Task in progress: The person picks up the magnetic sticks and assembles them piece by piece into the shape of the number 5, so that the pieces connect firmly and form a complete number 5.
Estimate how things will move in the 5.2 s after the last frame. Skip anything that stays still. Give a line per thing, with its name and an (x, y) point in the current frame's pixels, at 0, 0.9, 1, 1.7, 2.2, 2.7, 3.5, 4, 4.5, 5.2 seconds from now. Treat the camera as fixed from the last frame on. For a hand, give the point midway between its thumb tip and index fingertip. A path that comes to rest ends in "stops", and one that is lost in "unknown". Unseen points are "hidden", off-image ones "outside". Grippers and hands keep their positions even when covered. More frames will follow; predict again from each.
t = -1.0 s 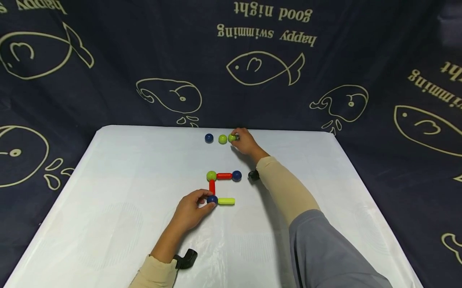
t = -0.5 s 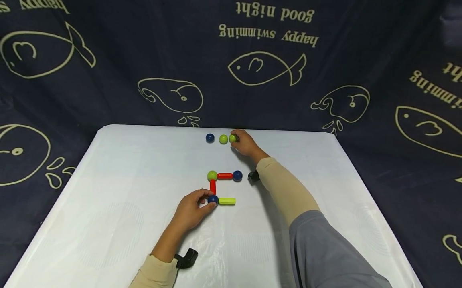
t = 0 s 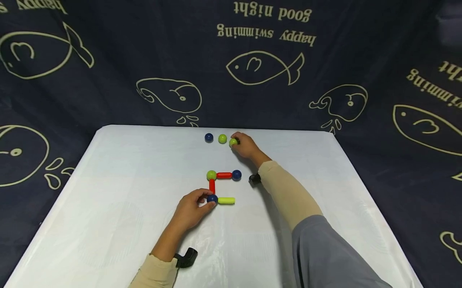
green magnetic ball: (233, 143) (242, 155) (243, 156) (246, 188) (242, 196) stops
right hand: (232, 141) (241, 154) (242, 156) (244, 188) (240, 197) (239, 198) (243, 195) (268, 183) (274, 183) (268, 187)

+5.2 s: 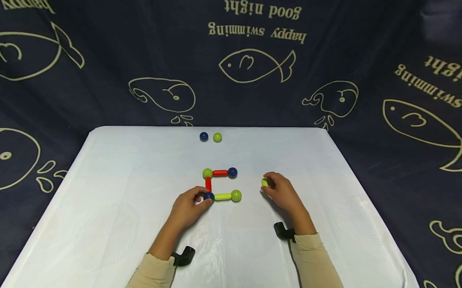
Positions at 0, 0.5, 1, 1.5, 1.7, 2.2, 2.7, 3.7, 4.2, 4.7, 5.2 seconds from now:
lime magnetic stick: (266, 184) (259, 191) (252, 200) (244, 209) (242, 210) (239, 209) stops
right hand: (264, 184) (257, 191) (252, 198) (245, 207) (242, 209) (240, 207) (244, 199) (236, 196) (236, 195) (234, 165) (225, 147)

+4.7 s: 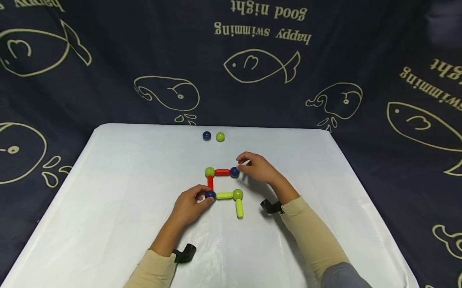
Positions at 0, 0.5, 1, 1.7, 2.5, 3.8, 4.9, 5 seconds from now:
green magnetic ball: (220, 137) (220, 137) (220, 137) (221, 139) (228, 147) (251, 185) (253, 213) (252, 214)
right hand: (237, 165) (228, 147) (223, 139) (220, 138) (227, 146) (249, 185) (250, 216) (251, 217)

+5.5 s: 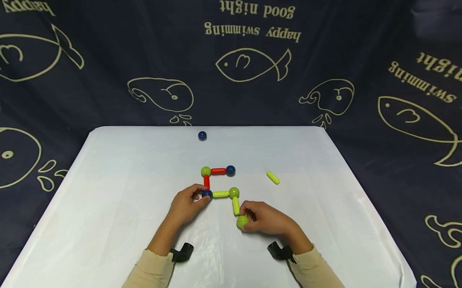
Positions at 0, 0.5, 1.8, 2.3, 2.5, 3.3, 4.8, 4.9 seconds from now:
lime magnetic stick: (273, 178) (273, 178) (273, 178) (273, 178) (273, 178) hidden (256, 185) (252, 189)
right hand: (242, 225) (241, 224) (238, 223) (238, 222) (238, 222) (268, 183) (257, 187) (252, 190)

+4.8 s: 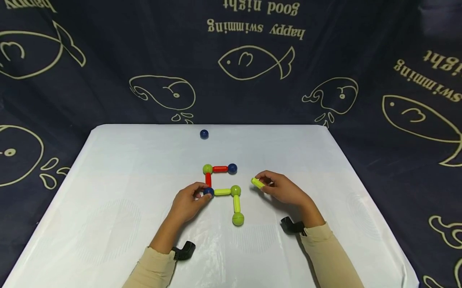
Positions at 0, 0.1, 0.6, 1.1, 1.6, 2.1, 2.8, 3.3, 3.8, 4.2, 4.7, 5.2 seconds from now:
lime magnetic stick: (258, 184) (254, 188) (232, 205) (224, 212) (222, 217) stops
right hand: (259, 186) (254, 189) (234, 208) (225, 216) (222, 218) (223, 219) (224, 221) (224, 220) (237, 209) (239, 221) stops

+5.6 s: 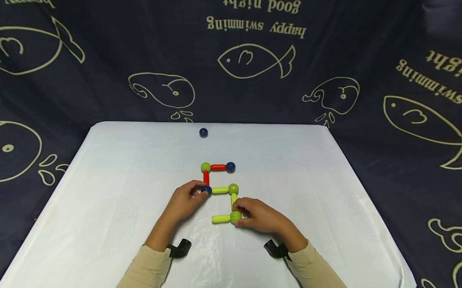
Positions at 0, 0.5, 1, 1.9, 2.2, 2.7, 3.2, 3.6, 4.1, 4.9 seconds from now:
dark blue magnetic ball: (204, 133) (204, 133) (204, 133) (204, 135) (202, 137) (193, 152) (189, 177) (197, 206) (204, 214) (205, 218)
left hand: (206, 191) (192, 160) (195, 137) (203, 134) (201, 137) (194, 151) (191, 179) (197, 208) (205, 217) (206, 220)

